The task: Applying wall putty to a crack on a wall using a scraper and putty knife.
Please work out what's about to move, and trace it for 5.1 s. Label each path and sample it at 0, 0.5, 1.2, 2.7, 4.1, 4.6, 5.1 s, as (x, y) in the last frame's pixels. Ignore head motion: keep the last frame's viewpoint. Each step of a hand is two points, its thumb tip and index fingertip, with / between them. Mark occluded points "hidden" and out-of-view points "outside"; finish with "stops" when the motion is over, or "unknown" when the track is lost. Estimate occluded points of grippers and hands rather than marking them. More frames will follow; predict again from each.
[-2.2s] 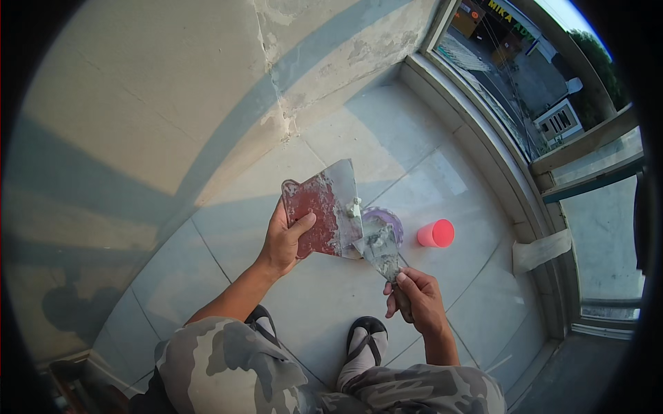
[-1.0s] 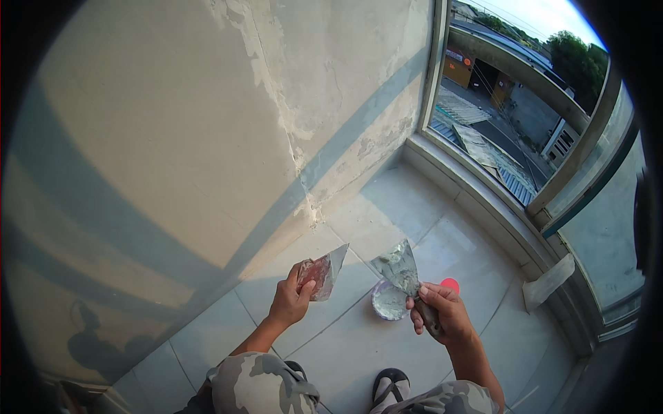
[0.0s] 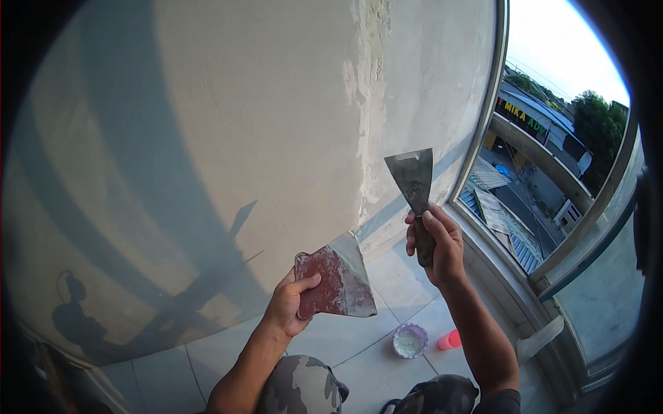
wide red-handled scraper: (335, 279) (341, 292) (348, 286) (359, 305) stops
narrow dark-handled putty knife: (418, 207) (399, 286) (423, 306) (403, 302) (409, 115) (387, 104) (404, 83)
left hand: (319, 277)/(325, 258) (331, 284)/(336, 266) (337, 282)/(340, 263) (356, 300)/(359, 277) (348, 299)/(358, 280) stops
right hand: (427, 214)/(410, 213) (413, 289)/(396, 281) (446, 318)/(421, 303) (422, 307)/(401, 302) (407, 119)/(399, 119) (377, 123)/(390, 96) (403, 97)/(405, 78)

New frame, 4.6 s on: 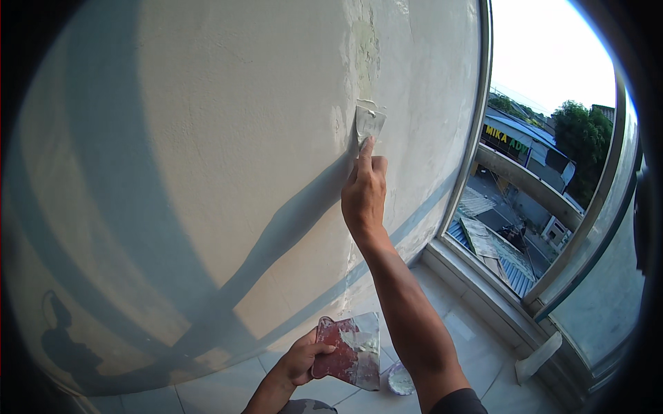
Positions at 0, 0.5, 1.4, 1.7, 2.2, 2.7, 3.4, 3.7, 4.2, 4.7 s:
wide red-handled scraper: (348, 350) (347, 349) (343, 348) (340, 347) (338, 348) (338, 349) (334, 349) (323, 356) (314, 400) (336, 389)
narrow dark-handled putty knife: (366, 146) (383, 124) (371, 167) (373, 155) (373, 155) (391, 189) (390, 169) (414, 188) (418, 248) (393, 276)
left hand: (332, 348)/(342, 328) (330, 348)/(340, 328) (326, 350)/(337, 329) (324, 349)/(335, 328) (323, 349)/(333, 326) (320, 349)/(330, 327) (316, 351)/(328, 330) (301, 362)/(306, 333) (291, 403)/(284, 352) (316, 382)/(307, 335)
right hand: (356, 167)/(369, 137) (382, 139)/(383, 119) (371, 181)/(372, 157) (375, 170)/(371, 147) (377, 167)/(371, 147) (395, 188)/(380, 183) (396, 168)/(377, 169) (415, 190)/(397, 199) (415, 248)/(415, 245) (390, 280)/(385, 270)

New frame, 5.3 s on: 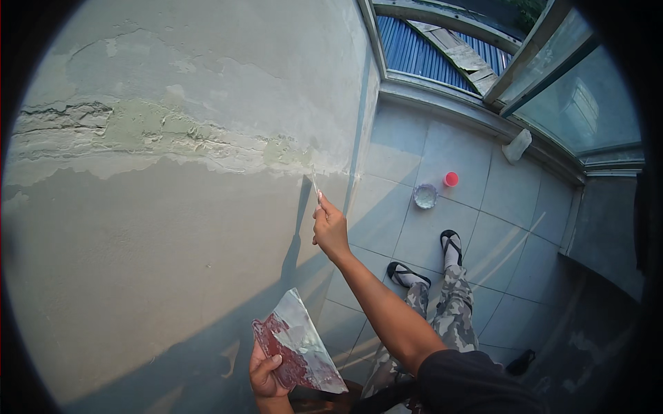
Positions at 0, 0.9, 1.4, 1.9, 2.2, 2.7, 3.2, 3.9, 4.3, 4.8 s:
narrow dark-handled putty knife: (320, 199) (343, 179) (342, 185) (350, 194) (346, 185) (336, 194) (337, 192) (317, 191) (324, 215) (320, 212)
right hand: (319, 208)/(317, 190) (344, 173)/(339, 177) (342, 179)/(338, 182) (349, 190)/(344, 191) (346, 181)/(342, 184) (336, 189)/(335, 192) (339, 189)/(335, 194) (313, 193)/(307, 202) (321, 218)/(314, 219) (322, 217)/(315, 215)

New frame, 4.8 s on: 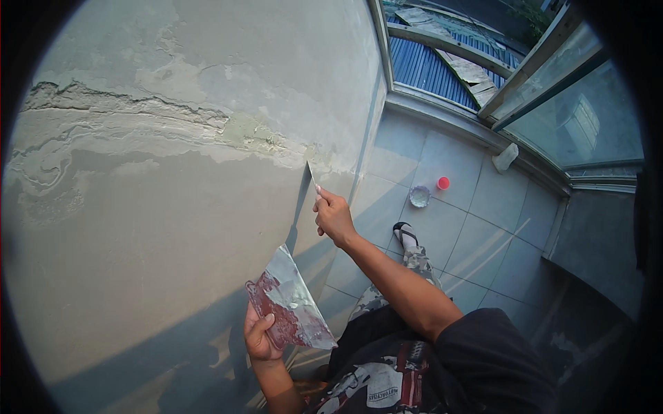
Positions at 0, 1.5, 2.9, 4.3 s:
wide red-handled scraper: (288, 303) (287, 301) (298, 258) (333, 255)
narrow dark-handled putty knife: (317, 189) (295, 166) (397, 225) (392, 242)
left hand: (270, 318)/(264, 282) (273, 321)/(260, 287) (289, 279)/(267, 249) (319, 281)/(325, 267)
right hand: (318, 193)/(311, 192) (289, 183)/(292, 156) (408, 224)/(386, 219) (403, 235)/(386, 244)

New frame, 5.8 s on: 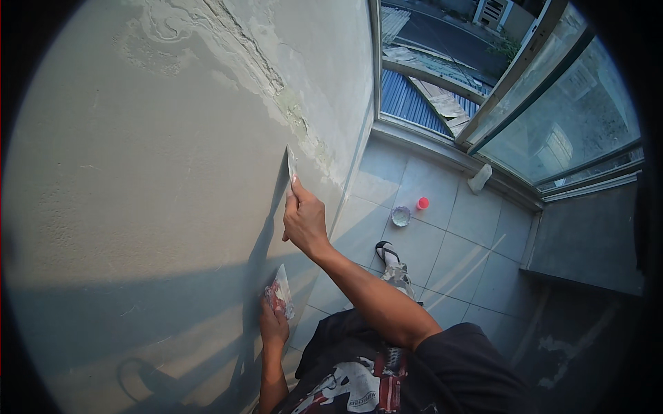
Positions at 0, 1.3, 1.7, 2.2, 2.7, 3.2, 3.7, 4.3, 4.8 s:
wide red-handled scraper: (280, 293) (277, 302) (277, 302) (278, 303) (283, 300) (286, 299) (291, 292) (353, 244) (352, 229)
narrow dark-handled putty knife: (293, 181) (309, 160) (313, 151) (314, 158) (318, 162) (318, 169) (321, 165) (398, 214) (407, 214)
left hand: (278, 309)/(263, 294) (275, 318)/(262, 303) (274, 318)/(261, 301) (277, 319)/(263, 303) (280, 317)/(266, 301) (282, 317)/(267, 300) (287, 310)/(273, 292) (333, 252)/(334, 226) unknown
right hand: (292, 187)/(295, 167) (310, 179)/(309, 153) (316, 170)/(314, 145) (320, 174)/(314, 152) (324, 178)/(315, 157) (326, 180)/(316, 163) (327, 179)/(318, 160) (401, 213)/(394, 204) (417, 216)/(407, 208)

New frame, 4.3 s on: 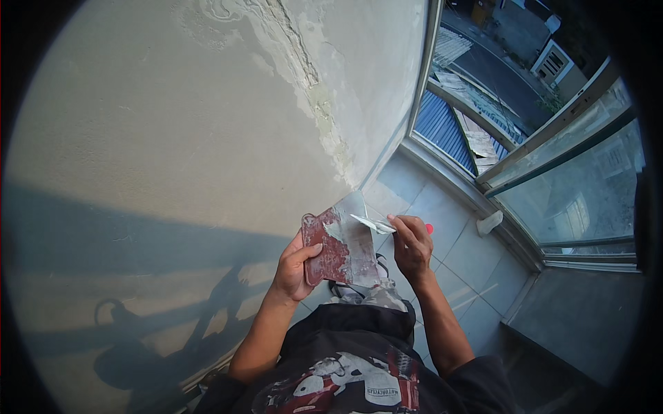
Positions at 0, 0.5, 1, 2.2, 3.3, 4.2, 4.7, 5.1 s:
wide red-handled scraper: (340, 243) (342, 229) (345, 214) (356, 219) (290, 241) (263, 268) stops
narrow dark-handled putty knife: (390, 229) (399, 231) (442, 233) (400, 240) (373, 192) (325, 144) (324, 156) (325, 150)
right hand: (393, 229)/(388, 217) (409, 236)/(400, 225) (439, 246)/(447, 217) (410, 237)/(397, 241) (376, 193)/(365, 200) (315, 156)/(328, 137) (318, 169)/(324, 151) (318, 164)/(326, 143)

